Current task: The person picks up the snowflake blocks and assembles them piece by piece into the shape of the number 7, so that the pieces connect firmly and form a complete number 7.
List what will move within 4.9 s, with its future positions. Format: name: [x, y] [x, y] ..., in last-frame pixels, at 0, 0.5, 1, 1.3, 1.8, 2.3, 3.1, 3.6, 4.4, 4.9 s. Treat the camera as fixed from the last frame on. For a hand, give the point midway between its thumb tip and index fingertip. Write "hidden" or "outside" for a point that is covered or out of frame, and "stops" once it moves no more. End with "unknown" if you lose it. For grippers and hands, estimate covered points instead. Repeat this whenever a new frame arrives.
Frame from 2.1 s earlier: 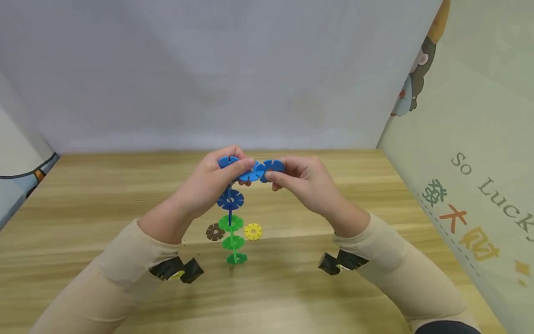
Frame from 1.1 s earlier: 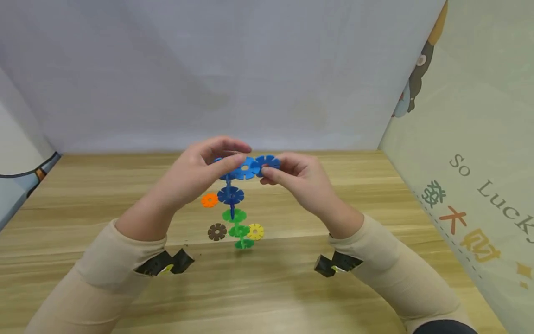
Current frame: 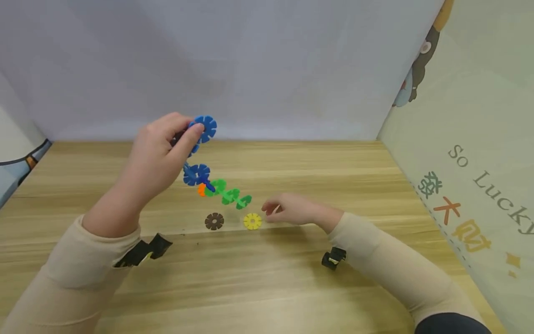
blue and green snowflake block chain: [200, 174] [205, 177] [210, 186] [210, 186] [215, 190] [219, 193] [228, 195] stops
yellow snowflake block: [252, 221] [253, 221] [256, 224] [263, 222] [275, 188] [273, 181] [272, 162] [264, 165] stops
left hand: [201, 139] [202, 147] [205, 156] [203, 157] [212, 165] [216, 167] [233, 173] [241, 176] [243, 171] [244, 172]
right hand: [260, 212] [250, 218] [252, 221] [258, 217] [269, 189] [267, 179] [266, 153] [258, 157] [255, 155] [253, 156]

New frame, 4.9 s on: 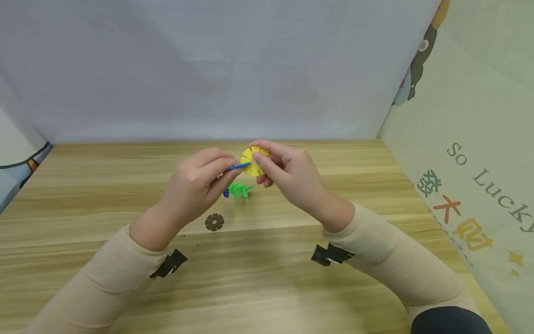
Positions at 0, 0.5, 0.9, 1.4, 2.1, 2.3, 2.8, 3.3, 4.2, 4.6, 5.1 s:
blue and green snowflake block chain: [227, 190] [224, 174] [204, 170] [195, 165] [198, 166] [200, 169] [200, 174] [204, 183] [205, 196] [211, 201] [207, 197]
yellow snowflake block: [255, 161] [248, 158] [223, 156] [212, 150] [214, 154] [216, 155] [216, 160] [220, 169] [223, 186] [230, 192] [224, 187]
brown snowflake block: [214, 222] [214, 222] [214, 222] [214, 222] [219, 221] [230, 220] [254, 205] [267, 188] [264, 190] [252, 193] [231, 188]
left hand: [239, 169] [246, 162] [224, 160] [216, 152] [217, 154] [218, 155] [218, 158] [223, 167] [227, 186] [231, 190] [227, 186]
right hand: [249, 154] [243, 152] [242, 173] [219, 213] [219, 220] [229, 216] [252, 202] [266, 185] [265, 185] [258, 187] [248, 182]

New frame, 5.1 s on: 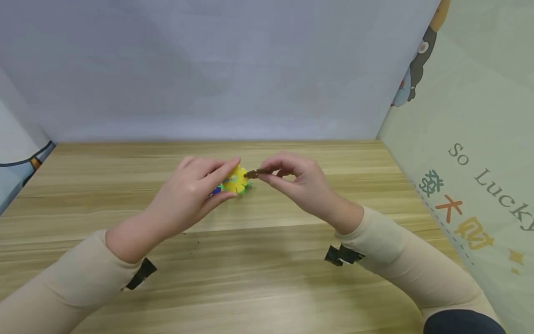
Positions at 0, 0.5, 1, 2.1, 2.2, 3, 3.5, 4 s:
blue and green snowflake block chain: [218, 189] [218, 188] [227, 197] [162, 179] [158, 179] [174, 207] [191, 210] [191, 210]
yellow snowflake block: [234, 180] [235, 179] [239, 187] [196, 199] [196, 202] [217, 225] [228, 232] [230, 232]
brown snowflake block: [255, 173] [254, 173] [254, 181] [210, 194] [208, 198] [228, 222] [241, 229] [243, 228]
orange snowflake block: [214, 186] [214, 186] [214, 186] [214, 186] [214, 186] [253, 214] [270, 212] [269, 219]
left hand: [238, 179] [237, 179] [244, 185] [204, 198] [201, 202] [231, 219] [244, 227] [246, 226]
right hand: [258, 176] [257, 177] [256, 183] [225, 201] [214, 200] [251, 214] [264, 214] [263, 220]

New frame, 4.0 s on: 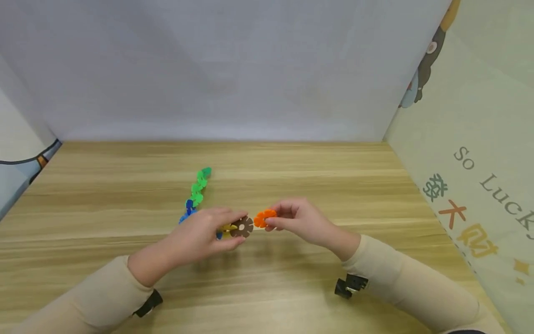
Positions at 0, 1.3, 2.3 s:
blue and green snowflake block chain: [190, 207] [191, 207] [212, 208]
brown snowflake block: [241, 226] [250, 227] [266, 236]
orange snowflake block: [265, 219] [262, 222] [277, 230]
left hand: [245, 224] [251, 226] [264, 235]
right hand: [262, 218] [259, 224] [275, 231]

